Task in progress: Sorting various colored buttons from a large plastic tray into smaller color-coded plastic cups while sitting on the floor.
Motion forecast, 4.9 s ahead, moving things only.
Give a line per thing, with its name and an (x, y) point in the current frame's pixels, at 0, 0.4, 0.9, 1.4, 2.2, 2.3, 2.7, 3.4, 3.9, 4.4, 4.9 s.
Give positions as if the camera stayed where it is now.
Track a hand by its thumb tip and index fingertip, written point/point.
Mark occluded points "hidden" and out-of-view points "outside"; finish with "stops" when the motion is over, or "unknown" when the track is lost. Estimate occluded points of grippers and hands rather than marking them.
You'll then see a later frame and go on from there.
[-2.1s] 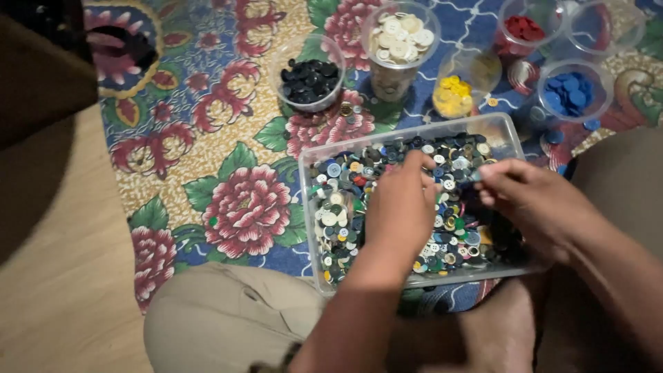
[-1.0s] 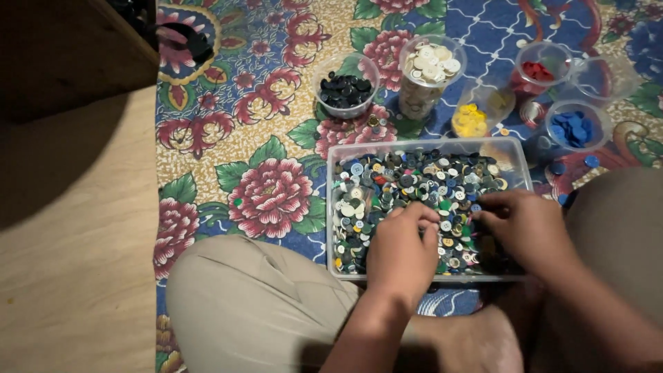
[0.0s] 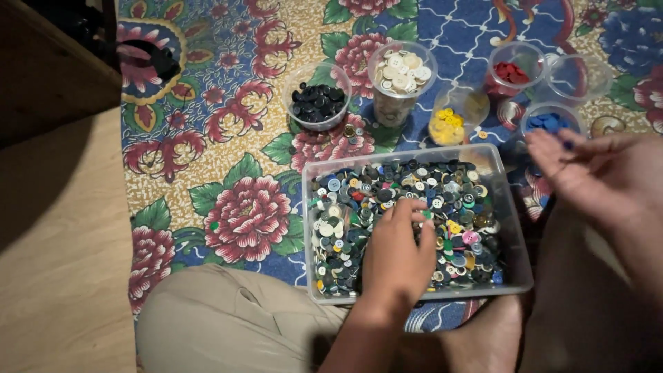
small yellow button: hidden hidden hidden hidden (479, 200) hidden hidden hidden hidden (481, 245) (489, 214)
left hand: (424, 229)/(423, 209) (411, 246)/(409, 226) (395, 261)/(393, 232) (389, 263)/(392, 241) (426, 250)/(432, 236) (410, 254)/(415, 239) (391, 261)/(403, 247) (440, 213)/(444, 218) (434, 217)/(436, 221) (475, 232)/(479, 228) (401, 247)/(390, 228)
right hand: (587, 149)/(565, 125) (497, 202)/(487, 175) (486, 207)/(474, 190) (454, 238)/(452, 221) (489, 194)/(472, 194) (491, 189)/(474, 186) (459, 233)/(459, 219) (479, 225)/(475, 230) (466, 232)/(464, 232) (490, 216)/(463, 210) (515, 204)/(479, 194)

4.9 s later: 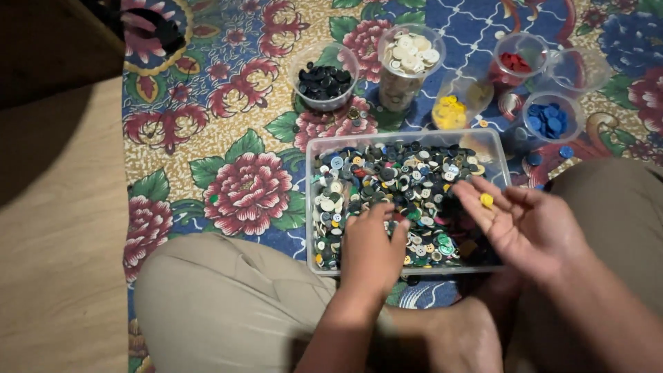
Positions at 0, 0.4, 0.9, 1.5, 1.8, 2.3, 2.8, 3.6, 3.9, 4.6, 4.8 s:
left hand: (402, 226)/(392, 208) (407, 238)/(399, 215) (392, 238)/(386, 214) (411, 201)/(364, 168) (426, 184)/(403, 163) (390, 220)/(400, 205) (402, 252)/(406, 258) (391, 209)/(399, 184) (381, 217)/(393, 191) (395, 151)/(398, 151) (390, 159)/(394, 153)
right hand: (513, 191)/(479, 181) (534, 111)/(505, 98) (440, 235)/(418, 199) (480, 220)/(453, 208) (500, 213)/(473, 193) (434, 232)/(397, 208) (458, 244)/(433, 249) (455, 246)/(413, 231) (435, 186)/(435, 173) (458, 180)/(453, 188) (477, 177)/(462, 177)

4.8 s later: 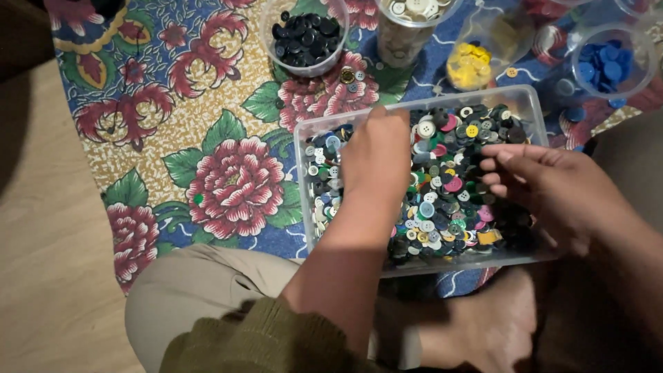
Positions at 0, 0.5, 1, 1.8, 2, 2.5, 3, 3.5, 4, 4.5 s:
small red button: hidden hidden (405, 217) (417, 225) (420, 225) (434, 213) (488, 166) hidden hidden hidden
left hand: (393, 140)/(398, 131) (403, 201)/(398, 196) (401, 225)/(398, 228) (416, 237)/(409, 234) (417, 238)/(410, 233) (428, 229)/(424, 226) (481, 178)/(481, 178) (567, 4)/(558, 17) (462, 196)/(464, 176) (406, 259)/(412, 263)
right hand: (507, 157)/(486, 154) (460, 202)/(460, 196) (451, 213)/(458, 195) (461, 224)/(467, 224) (468, 210)/(475, 232) (585, 147)/(549, 124) (648, 139)/(623, 109) (569, 186)/(533, 160) (454, 231)/(449, 195) (469, 274)/(443, 272)

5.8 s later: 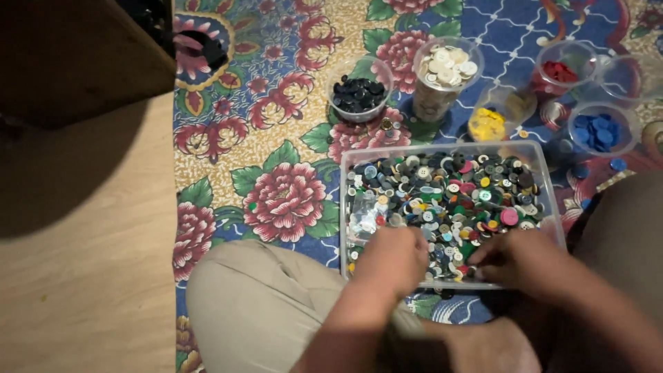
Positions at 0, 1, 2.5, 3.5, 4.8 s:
left hand: (413, 254)/(423, 256) (460, 202)/(463, 197) (481, 221)/(482, 210) (427, 216)/(430, 194) (399, 235)/(397, 212)
right hand: (488, 278)/(479, 266) (516, 209)/(499, 213) (504, 204)/(480, 212) (517, 149)/(498, 167) (460, 279)/(433, 274)

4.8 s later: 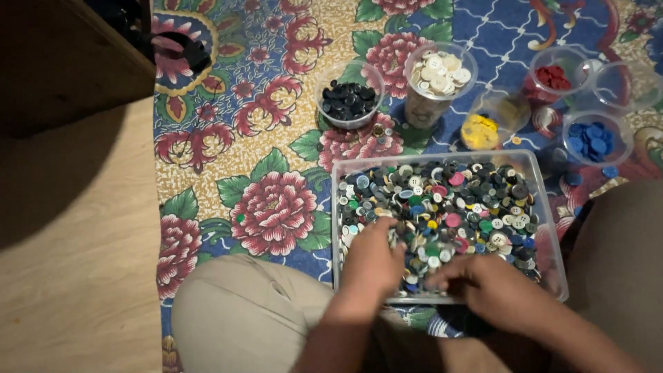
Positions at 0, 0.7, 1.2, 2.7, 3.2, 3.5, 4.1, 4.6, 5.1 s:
yellow four-hole button: hidden hidden (439, 206) (489, 216) hidden hidden hidden hidden (514, 159)
small yellow button: hidden hidden hidden hidden hidden hidden (432, 233) (475, 236) (509, 149)
left hand: (397, 249)/(394, 225) (419, 289)/(434, 288) (404, 241)/(415, 214) (446, 220)/(449, 216) (410, 223)/(410, 227) (406, 213)/(410, 216) (399, 243)/(405, 238) (420, 249)/(420, 233) (430, 249)/(429, 232)
right hand: (460, 295)/(432, 289) (495, 293)/(461, 293) (501, 257)/(475, 246) (492, 227)/(475, 212) (482, 235)/(471, 236) (469, 244)/(464, 239) (440, 245)/(432, 234) (467, 244)/(473, 249) (530, 140)/(509, 137)

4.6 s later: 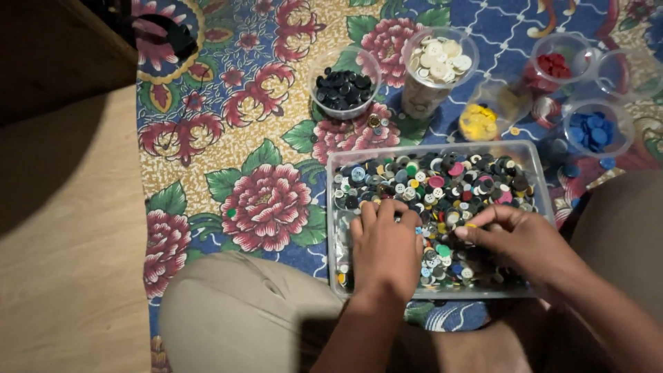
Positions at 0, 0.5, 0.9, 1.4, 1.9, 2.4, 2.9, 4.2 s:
small yellow button: (471, 226) (508, 136) hidden hidden hidden hidden hidden hidden
left hand: (416, 240)/(415, 223) (426, 239)/(425, 222) (432, 235)/(428, 221) (399, 230)/(375, 194) (407, 243)/(393, 200) (406, 247)/(404, 207) (393, 230)/(401, 197) (434, 250)/(433, 228)
right hand: (463, 234)/(469, 239) (531, 126)/(509, 123) (563, 80)/(544, 87) (437, 245)/(424, 214) (452, 245)/(447, 198) (473, 197)/(457, 166) (478, 267)/(432, 239) (496, 196)/(487, 196)

